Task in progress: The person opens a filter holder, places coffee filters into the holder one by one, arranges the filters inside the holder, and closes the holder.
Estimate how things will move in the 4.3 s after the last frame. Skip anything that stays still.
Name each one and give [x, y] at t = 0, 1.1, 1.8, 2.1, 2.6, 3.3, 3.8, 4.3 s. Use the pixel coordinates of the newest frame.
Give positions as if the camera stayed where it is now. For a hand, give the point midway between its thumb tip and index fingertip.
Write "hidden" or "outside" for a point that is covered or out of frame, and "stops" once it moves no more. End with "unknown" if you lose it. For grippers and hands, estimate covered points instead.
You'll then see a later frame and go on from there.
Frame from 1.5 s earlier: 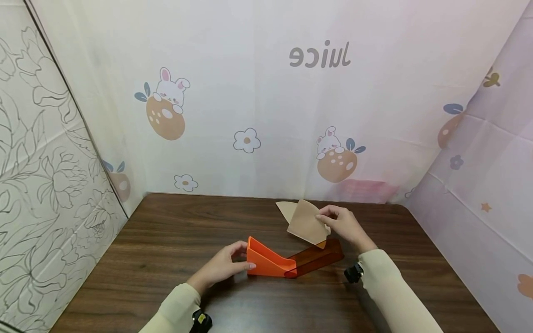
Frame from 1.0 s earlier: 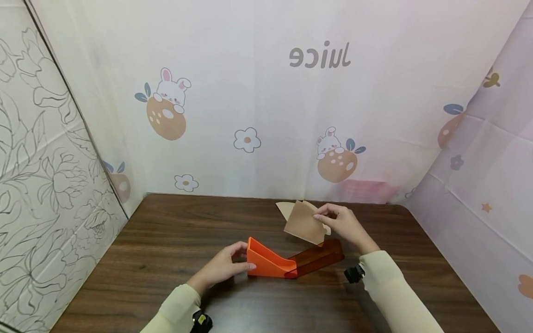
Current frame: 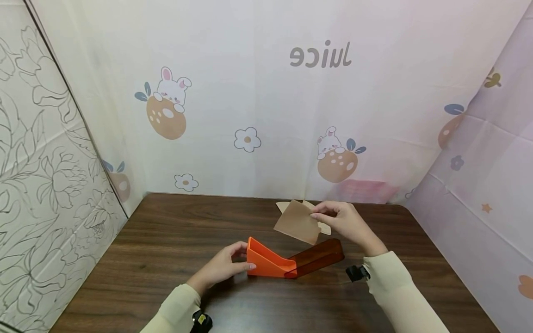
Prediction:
brown paper coffee filter: [297, 224] [286, 232] [279, 239] [277, 242] [274, 245] [274, 249] [273, 252] [272, 254]
right hand: [320, 216] [308, 225] [299, 231] [295, 234] [293, 238] [290, 244] [289, 248] [288, 250]

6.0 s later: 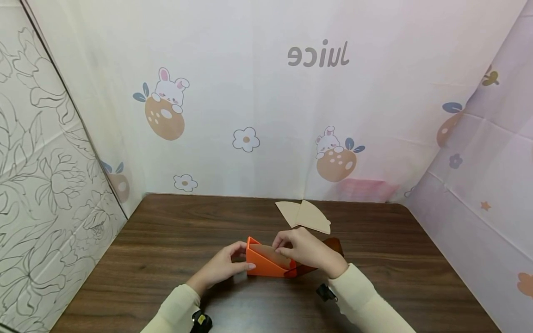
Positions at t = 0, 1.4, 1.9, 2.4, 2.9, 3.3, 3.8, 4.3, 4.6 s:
right hand: [283, 254] [283, 248] [290, 241] [299, 232] [313, 223] [321, 221] [324, 220] [327, 217] [327, 216]

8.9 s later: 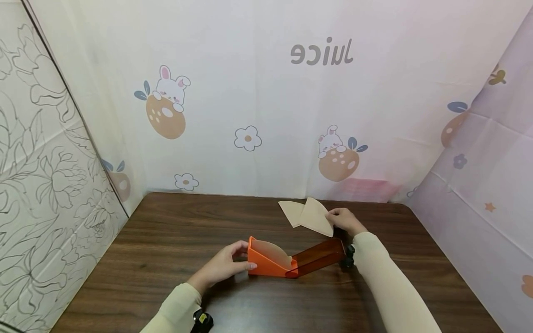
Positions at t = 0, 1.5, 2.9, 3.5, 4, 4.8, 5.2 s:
brown paper coffee filter: [315, 217] [310, 216] [297, 213] [295, 215] [289, 221] [284, 233] [283, 237]
right hand: [335, 217] [330, 213] [320, 210] [319, 212] [314, 218] [308, 229] [306, 233]

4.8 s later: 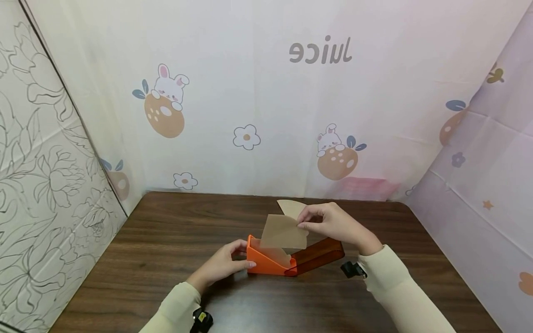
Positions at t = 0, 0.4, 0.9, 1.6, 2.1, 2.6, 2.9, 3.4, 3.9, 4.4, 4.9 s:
brown paper coffee filter: [283, 232] [282, 236] [279, 241] [275, 246] [273, 250] stops
right hand: [307, 228] [305, 231] [301, 236] [296, 242] [293, 247] [291, 249] [292, 251] [292, 255] [293, 255] [293, 253] [293, 248]

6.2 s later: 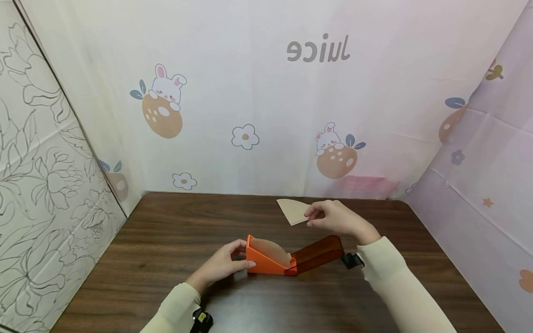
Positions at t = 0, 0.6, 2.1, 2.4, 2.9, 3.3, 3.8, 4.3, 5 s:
right hand: [316, 223] [318, 221] [311, 206] [311, 209] [314, 213] [317, 216] [317, 214] [318, 216] [320, 219]

